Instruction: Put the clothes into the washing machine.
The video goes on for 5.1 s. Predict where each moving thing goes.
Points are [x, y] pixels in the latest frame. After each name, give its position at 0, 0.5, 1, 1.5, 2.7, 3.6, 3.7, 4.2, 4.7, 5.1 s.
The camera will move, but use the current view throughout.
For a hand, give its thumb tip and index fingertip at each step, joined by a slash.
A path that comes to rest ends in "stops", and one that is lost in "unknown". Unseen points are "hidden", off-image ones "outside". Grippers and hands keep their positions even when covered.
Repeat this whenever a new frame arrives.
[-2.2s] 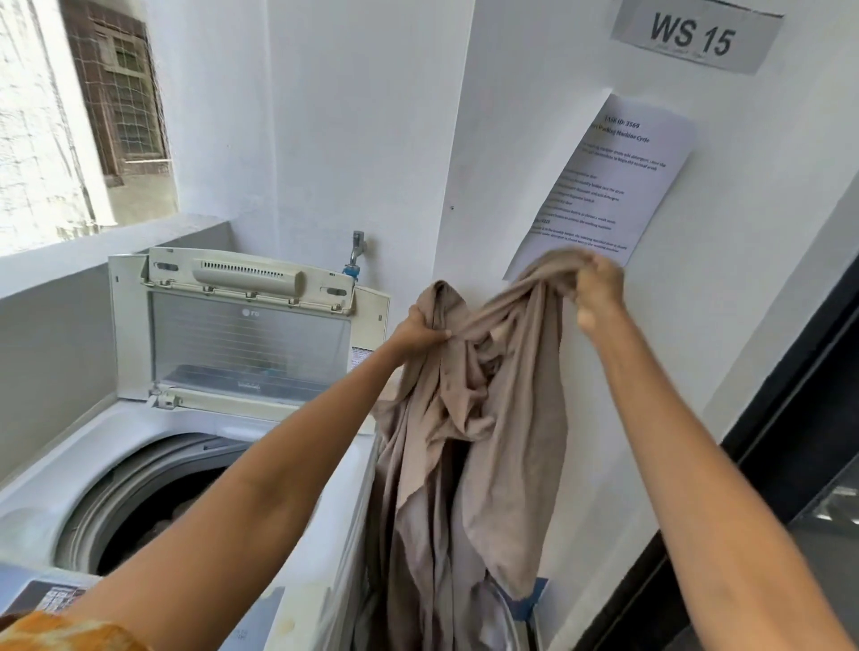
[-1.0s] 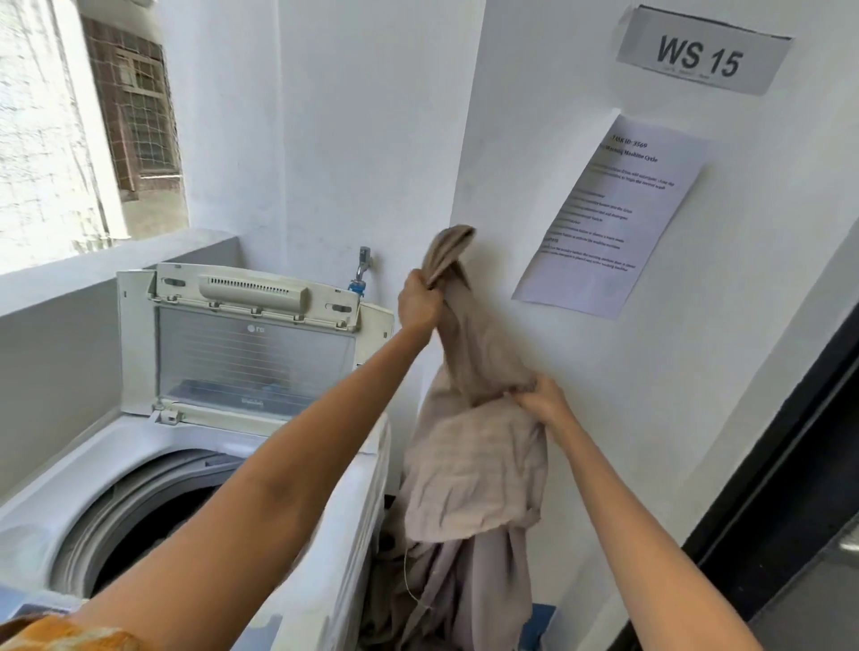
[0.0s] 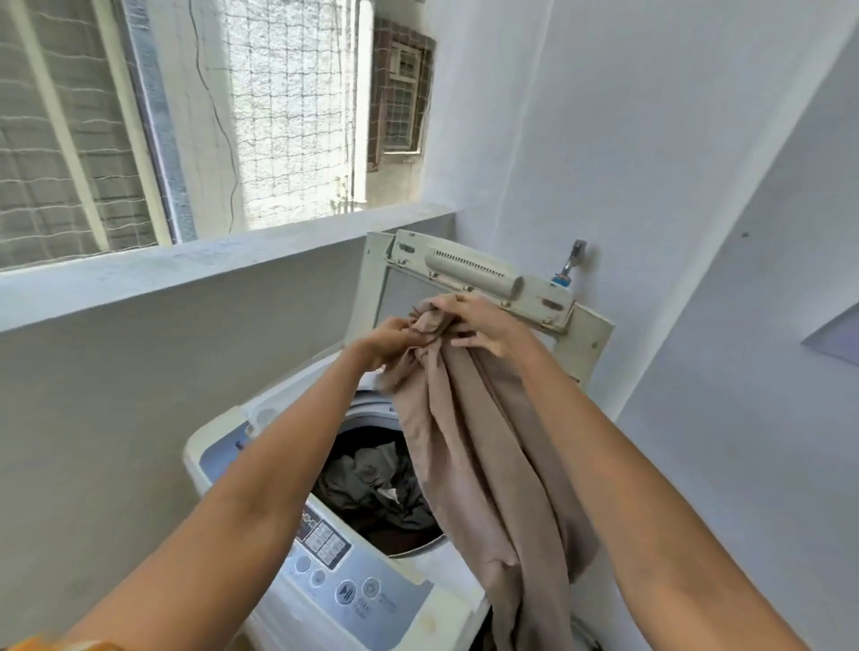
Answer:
plain taupe bedsheet: [497, 463] [459, 443] [484, 469] [550, 457] [481, 437] [493, 461] [495, 456] [506, 341] [458, 433] [466, 448]
left hand: [433, 338]/[433, 339] [399, 323]/[379, 329] [427, 381]/[405, 355] [575, 333]/[568, 330] [405, 349]/[398, 337] [516, 307]/[533, 311] [508, 288]/[525, 289] [406, 181]/[408, 184] [478, 271]/[483, 254] [515, 244]/[510, 248]
right hand: [435, 303]/[428, 310] [494, 452]/[504, 432] [531, 408]/[535, 402] [588, 385]/[617, 336] [599, 329]/[574, 306] [563, 483]/[569, 492] [598, 473]/[595, 477] [742, 36]/[697, 46] [536, 224]/[528, 226] [507, 392]/[533, 361]

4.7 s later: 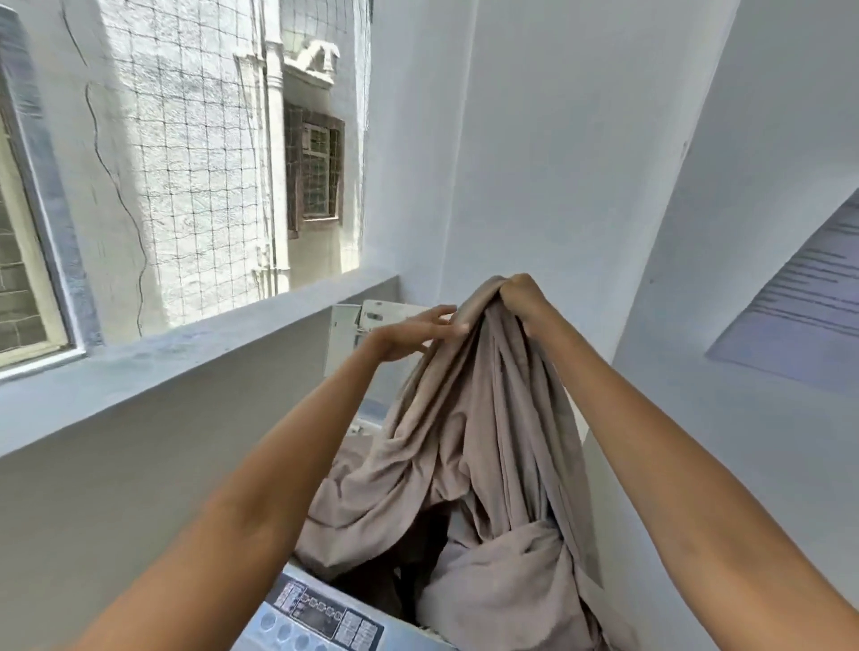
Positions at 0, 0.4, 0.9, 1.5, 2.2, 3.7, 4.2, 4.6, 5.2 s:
plain taupe bedsheet: [470, 483] [484, 495] [489, 404] [452, 480] [468, 498] [452, 480] [437, 467] [441, 399] [425, 442]
left hand: [469, 335]/[462, 319] [491, 309]/[487, 312] [401, 276]/[383, 284] [452, 345]/[443, 327] [478, 361]/[461, 348] [449, 306]/[442, 319] [390, 302]/[370, 315] [400, 259]/[385, 247] [415, 289]/[396, 282]
right hand: [505, 291]/[495, 292] [506, 436]/[516, 404] [600, 237]/[585, 244] [496, 317]/[491, 324] [464, 357]/[465, 337] [455, 355]/[469, 323] [484, 364]/[482, 364] [458, 183]/[451, 166] [451, 422]/[467, 392]

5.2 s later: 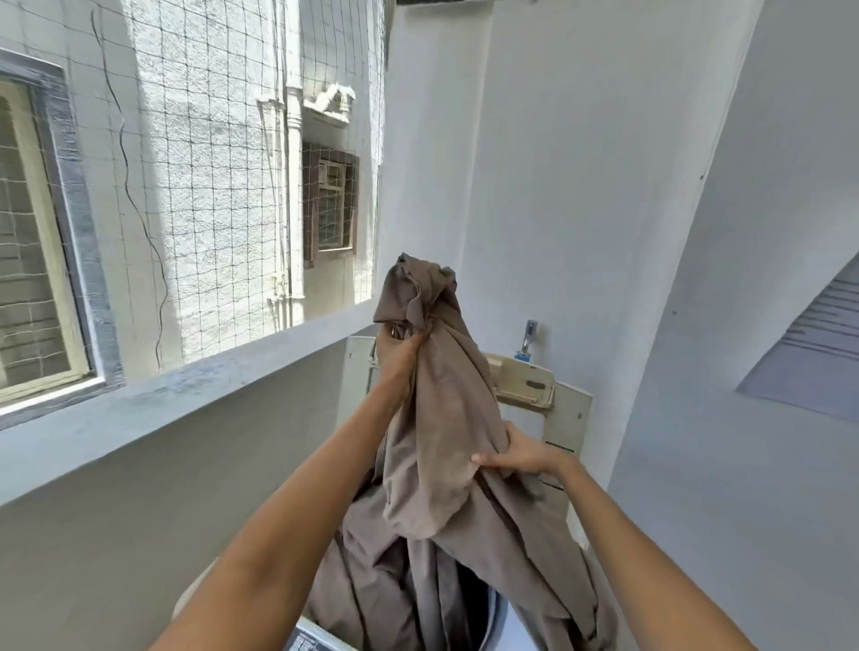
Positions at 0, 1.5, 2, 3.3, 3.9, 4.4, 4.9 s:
plain taupe bedsheet: [443, 483] [440, 489] [442, 463] [465, 517] [445, 506] [451, 483] [426, 455]
left hand: [432, 324]/[412, 317] [415, 319]/[407, 320] [392, 375]/[385, 395] [402, 458]/[411, 426] [423, 324]/[422, 329] [415, 332]/[399, 336] [385, 352]/[387, 361]
right hand: [470, 462]/[486, 429] [503, 420]/[508, 421] [465, 250]/[451, 249] [519, 332]/[513, 320] [470, 415]/[485, 376] [483, 267]/[480, 249] [463, 265]/[455, 250]

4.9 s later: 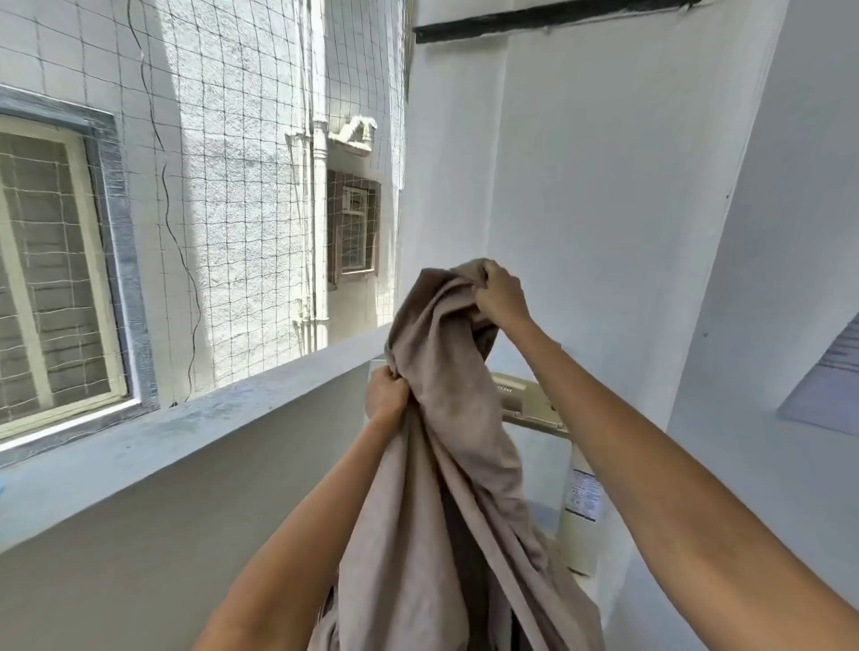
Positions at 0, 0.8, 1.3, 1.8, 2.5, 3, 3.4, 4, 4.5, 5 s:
plain taupe bedsheet: [450, 483] [448, 527] [422, 476] [429, 530] [439, 569] [442, 572] [458, 531] [436, 594] [452, 558] [448, 593]
left hand: [407, 378]/[410, 387] [425, 337]/[426, 321] [398, 317]/[387, 312] [383, 371]/[376, 364] [442, 347]/[445, 355] [355, 596]/[345, 582] [400, 410]/[399, 391] [372, 574]/[369, 570] [368, 505]/[368, 511] [372, 568]/[363, 572]
right hand: [483, 290]/[476, 276] [470, 493]/[490, 447] [456, 243]/[446, 239] [512, 397]/[510, 389] [456, 376]/[467, 370] [486, 388]/[481, 396] [500, 387]/[498, 389] [461, 501]/[463, 505] [471, 420]/[462, 429] [444, 611]/[447, 590]

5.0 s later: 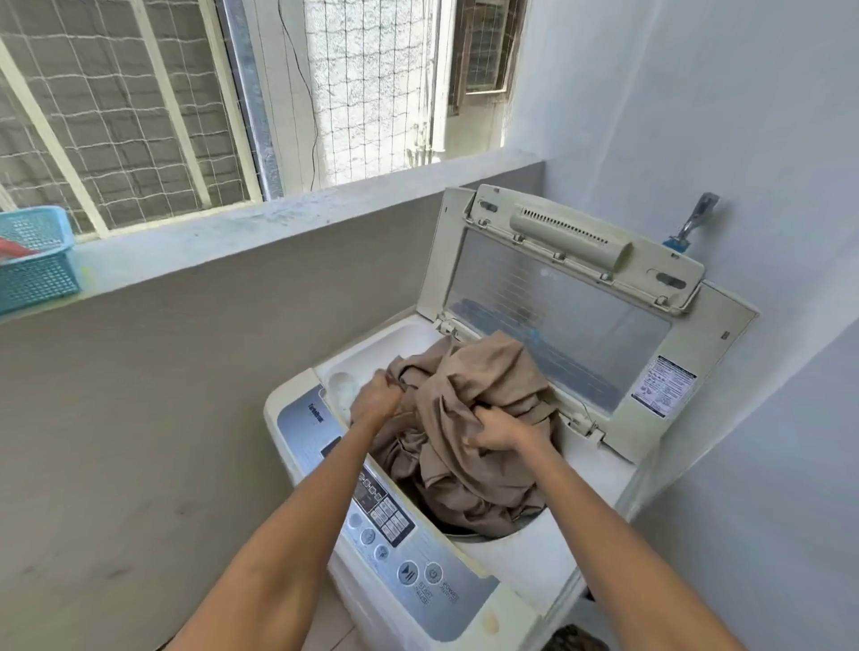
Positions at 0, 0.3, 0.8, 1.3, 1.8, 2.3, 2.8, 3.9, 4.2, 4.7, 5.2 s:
plain taupe bedsheet: [467, 432] [473, 433] [447, 439] [448, 454] [462, 473] [451, 478] [459, 462] stops
cream and brown patterned sheet: [577, 640] [577, 640] hidden hidden hidden hidden hidden outside outside outside outside
left hand: [402, 390]/[396, 391] [440, 371]/[421, 342] [455, 399]/[443, 372] [467, 424]/[446, 407] [478, 467]/[478, 430] [440, 497]/[446, 447] [507, 412]/[501, 409] outside outside outside outside
right hand: [462, 445]/[473, 428] [488, 360]/[515, 354] [426, 437]/[437, 412] [418, 473]/[459, 435] [471, 496]/[496, 474] [444, 462]/[469, 451] [519, 436]/[522, 430] outside outside outside outside

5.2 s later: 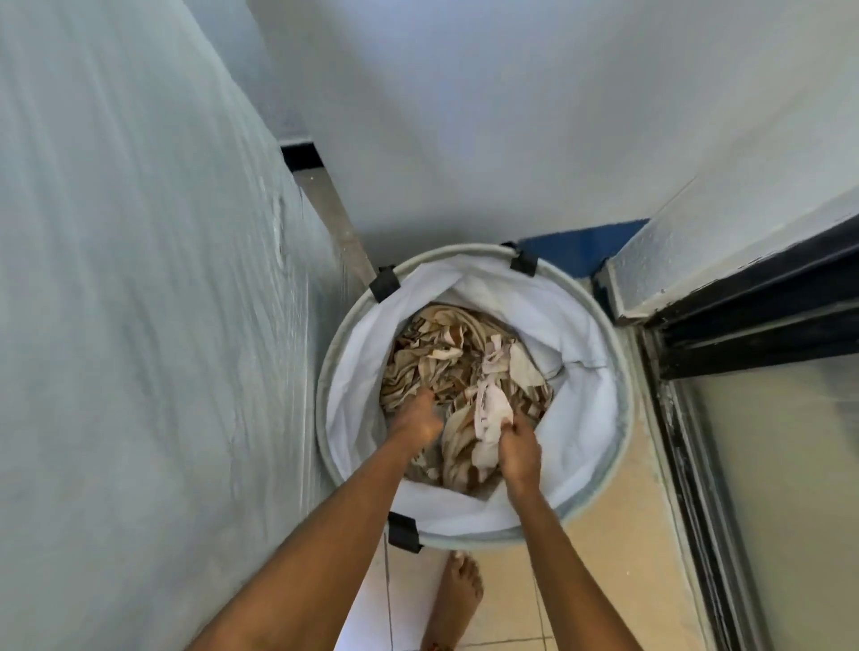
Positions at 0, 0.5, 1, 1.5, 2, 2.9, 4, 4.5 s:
cream and brown patterned sheet: [463, 392] [511, 356] [494, 411] hidden hidden hidden hidden hidden
left hand: [436, 418]/[432, 395] [490, 383]/[437, 320] [295, 64]/[320, 88] unknown
right hand: [510, 421]/[505, 412] [626, 235]/[583, 225] unknown

